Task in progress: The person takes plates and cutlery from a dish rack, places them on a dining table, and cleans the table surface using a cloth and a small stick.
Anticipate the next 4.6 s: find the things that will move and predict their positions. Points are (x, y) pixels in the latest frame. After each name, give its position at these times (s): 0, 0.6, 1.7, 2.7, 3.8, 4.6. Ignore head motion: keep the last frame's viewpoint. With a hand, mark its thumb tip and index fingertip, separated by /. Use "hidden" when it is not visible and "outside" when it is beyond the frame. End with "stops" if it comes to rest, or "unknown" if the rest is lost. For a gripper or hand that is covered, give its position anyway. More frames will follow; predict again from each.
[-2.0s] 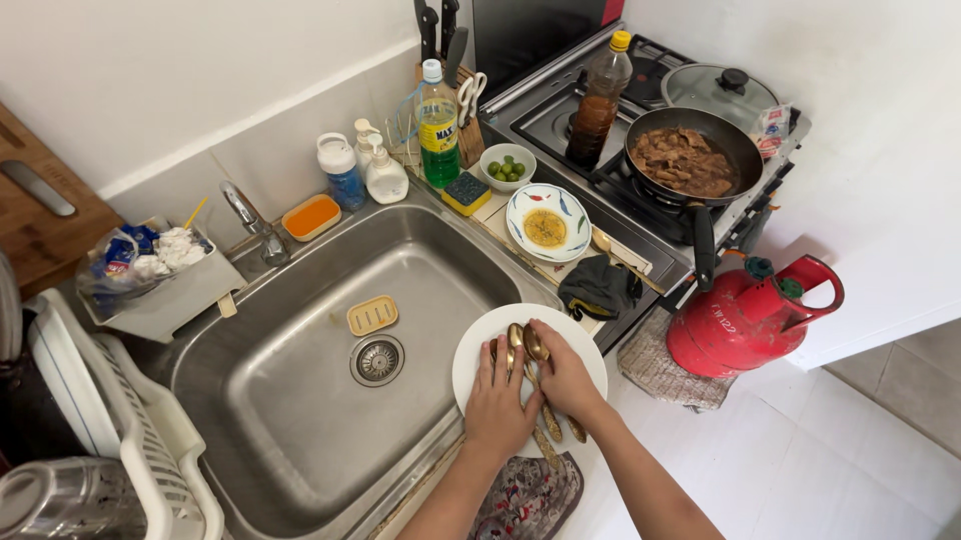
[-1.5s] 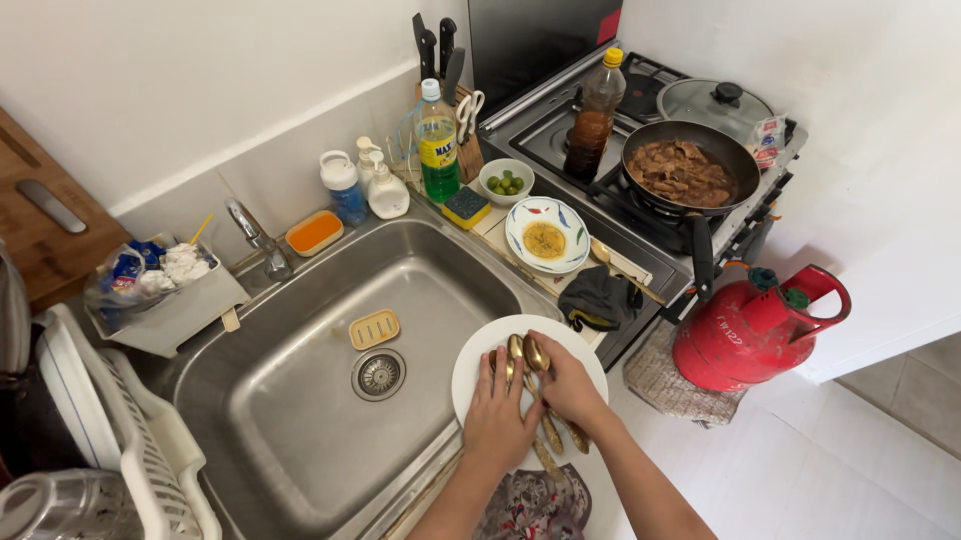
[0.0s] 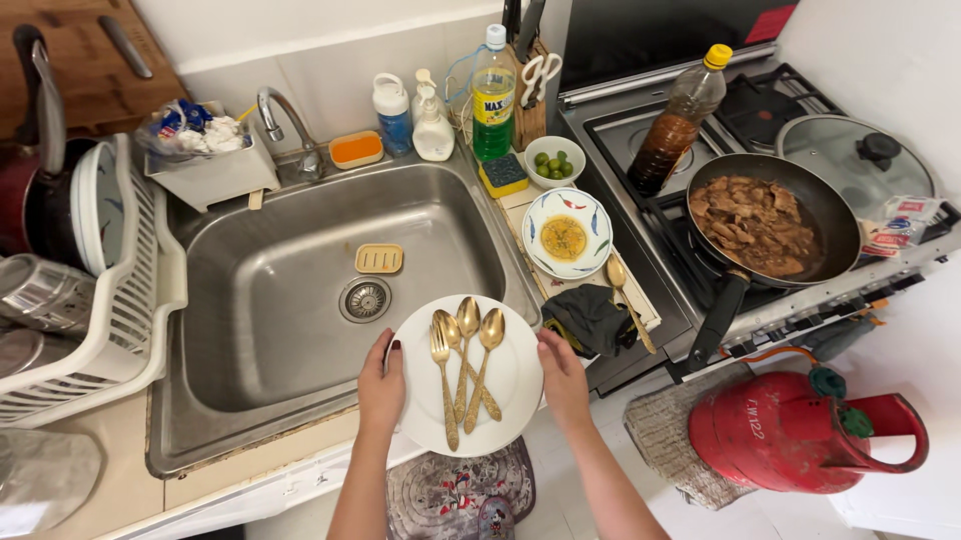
stack of white plates: (466, 375) (472, 385) (420, 491) outside outside outside
bunch of gold spoons and forks: (467, 368) (472, 377) (413, 491) outside outside outside
left hand: (396, 347)/(390, 329) (395, 360)/(400, 349) (314, 469)/(328, 426) outside outside outside
right hand: (542, 347)/(539, 333) (539, 370)/(539, 354) (509, 498)/(518, 464) outside outside outside

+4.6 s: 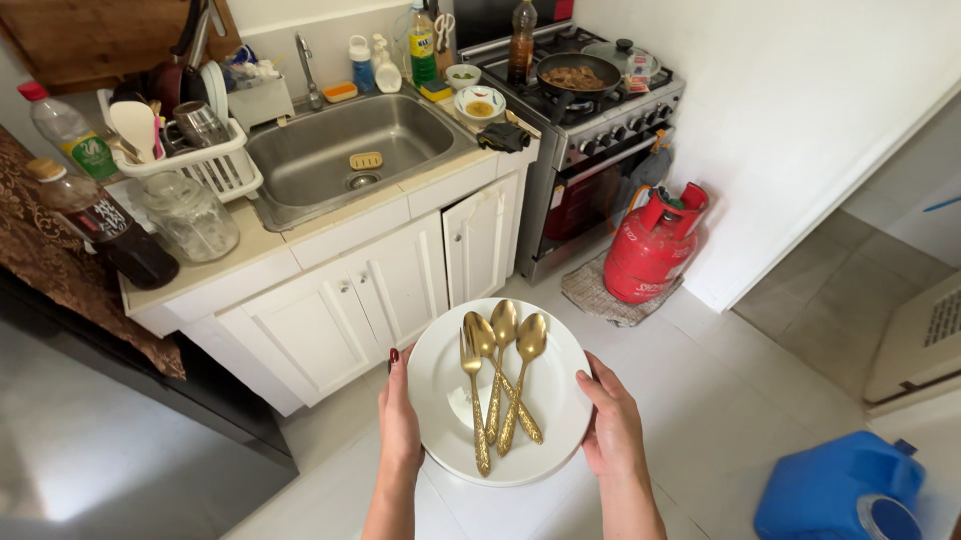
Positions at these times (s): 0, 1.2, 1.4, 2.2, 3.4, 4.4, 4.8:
stack of white plates: (500, 391) outside outside outside outside outside hidden
bunch of gold spoons and forks: (500, 380) outside outside outside outside outside hidden
left hand: (396, 357)/(426, 342) outside/(502, 533) outside outside outside unknown
right hand: (583, 375)/(578, 354) outside/(700, 505) outside/(689, 531) outside outside outside unknown

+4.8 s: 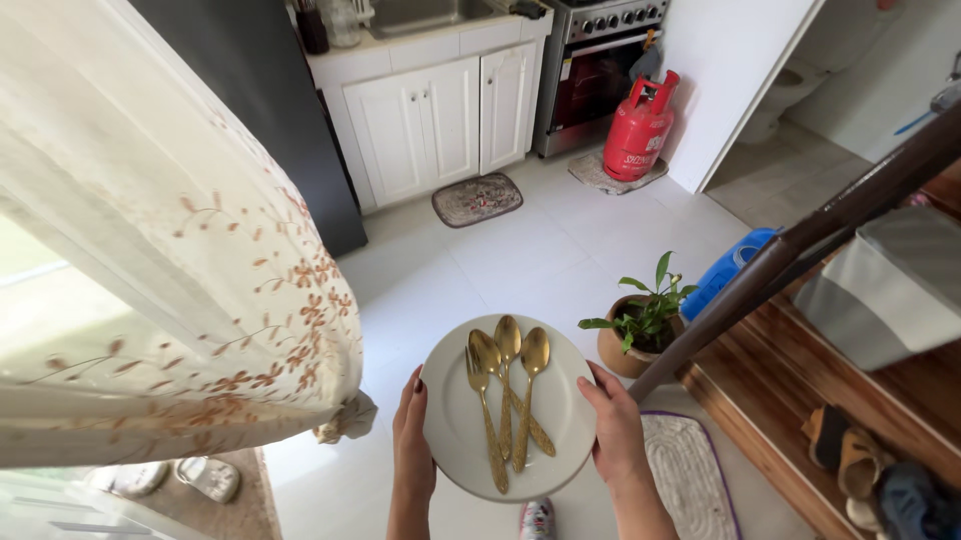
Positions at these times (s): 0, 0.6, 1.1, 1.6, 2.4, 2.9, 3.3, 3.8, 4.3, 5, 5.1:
stack of white plates: (508, 407) (502, 505) outside outside outside outside outside outside outside outside outside
bunch of gold spoons and forks: (508, 395) (504, 488) (583, 539) outside outside outside outside outside outside outside outside
left hand: (418, 387)/(429, 364) (396, 472)/(413, 436) (466, 517)/(478, 472) outside/(588, 526) outside outside outside outside outside outside outside
right hand: (584, 379)/(579, 363) (598, 485)/(596, 454) outside/(682, 503) outside outside outside outside outside outside outside outside

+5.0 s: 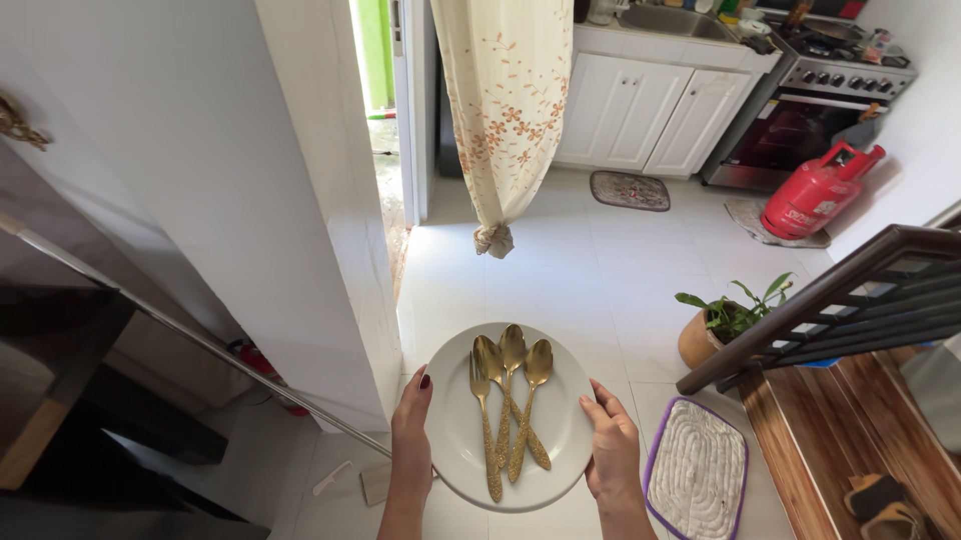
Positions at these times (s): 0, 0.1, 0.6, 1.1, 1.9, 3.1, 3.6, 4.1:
stack of white plates: (508, 415) (500, 412) (466, 401) (417, 400) (391, 347) (126, 348) outside outside
bunch of gold spoons and forks: (508, 405) (500, 401) (465, 389) (418, 388) (388, 336) (124, 331) outside outside
left hand: (425, 383)/(431, 366) (416, 382)/(423, 364) (381, 379)/(382, 360) (329, 386)/(337, 361) (304, 353)/(298, 328) outside outside outside
right hand: (587, 398)/(584, 380) (579, 395)/(576, 378) (535, 378)/(541, 360) (491, 368)/(497, 350) (459, 305)/(462, 289) (223, 278)/(232, 261) (101, 290)/(111, 272) (94, 289)/(104, 271)

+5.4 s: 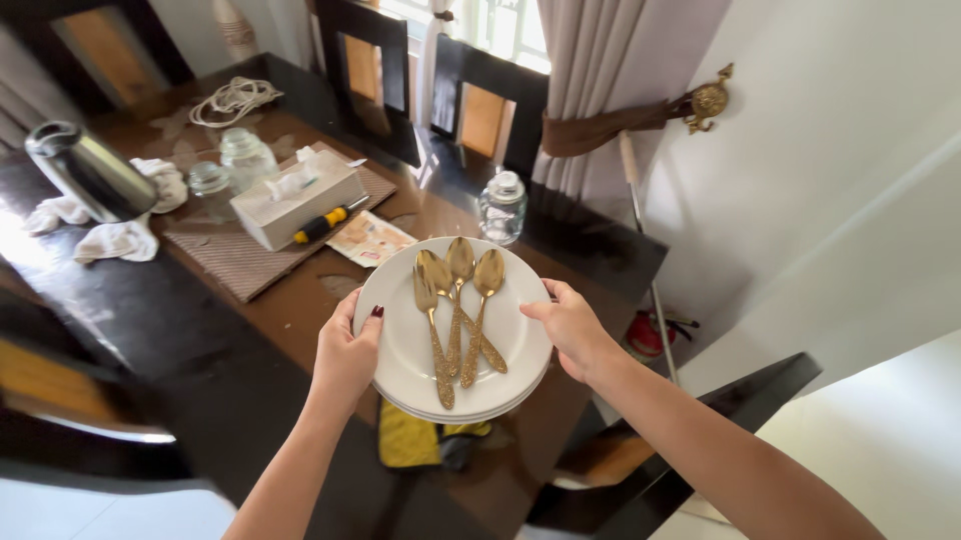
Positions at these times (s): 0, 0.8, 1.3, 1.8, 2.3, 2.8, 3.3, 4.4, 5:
stack of white plates: (453, 328) (373, 354) (373, 366) (335, 358) (272, 336) (295, 341) (309, 344) (275, 345) (275, 345)
bunch of gold spoons and forks: (456, 316) (379, 341) (380, 351) (345, 345) (280, 329) (302, 335) (314, 338) (281, 341) (281, 341)
yellow and black cloth: (428, 440) (428, 440) (428, 440) (428, 440) (428, 440) (428, 440) (428, 440) (406, 340) (376, 324)
left hand: (378, 310)/(376, 287) (332, 327)/(330, 308) (327, 338)/(322, 317) (296, 323)/(300, 309) (242, 322)/(249, 309) (261, 336)/(263, 324) (270, 341)/(274, 329) (262, 345)/(253, 326) (278, 299)/(277, 281)
right hand: (523, 302)/(525, 283) (471, 327)/(478, 308) (468, 331)/(477, 313) (436, 336)/(459, 307) (379, 335)/(402, 313) (385, 343)/(398, 324) (391, 349)/(403, 329) (419, 374)/(425, 350) (382, 373)/(388, 329)

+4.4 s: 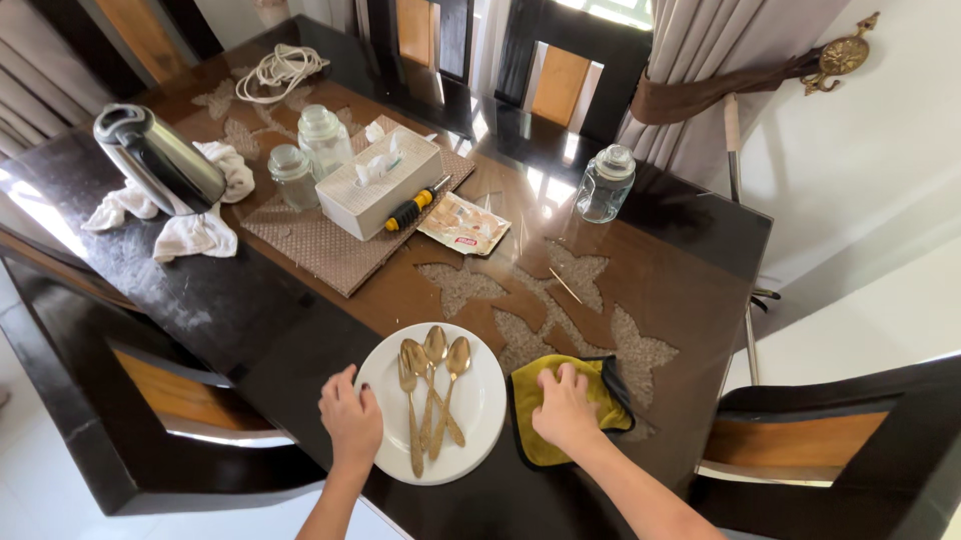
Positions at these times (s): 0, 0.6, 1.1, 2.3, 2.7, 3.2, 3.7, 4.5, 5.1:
yellow and black cloth: (569, 407) (532, 388) (510, 382) (510, 382) (510, 382) (510, 382) (510, 382) (479, 321) (468, 316)
printed sachet packet: (464, 225) (464, 225) (464, 225) (441, 262) (345, 276) (272, 253) (320, 234) (325, 217) (325, 217)
left hand: (366, 389)/(353, 367) (390, 344)/(384, 322) (376, 304)/(375, 288) (393, 308)/(394, 296) (375, 293)/(365, 283) (314, 266)/(260, 262) (373, 259)/(337, 254) (443, 339)/(434, 360) (419, 295)/(422, 293)
right hand: (541, 414)/(542, 385) (500, 415)/(498, 363) (492, 344)/(496, 331) (458, 292)/(458, 283) (376, 317)/(366, 306) (381, 304)/(382, 281) (444, 316)/(442, 304) (497, 322)/(495, 306) (444, 353)/(455, 307)

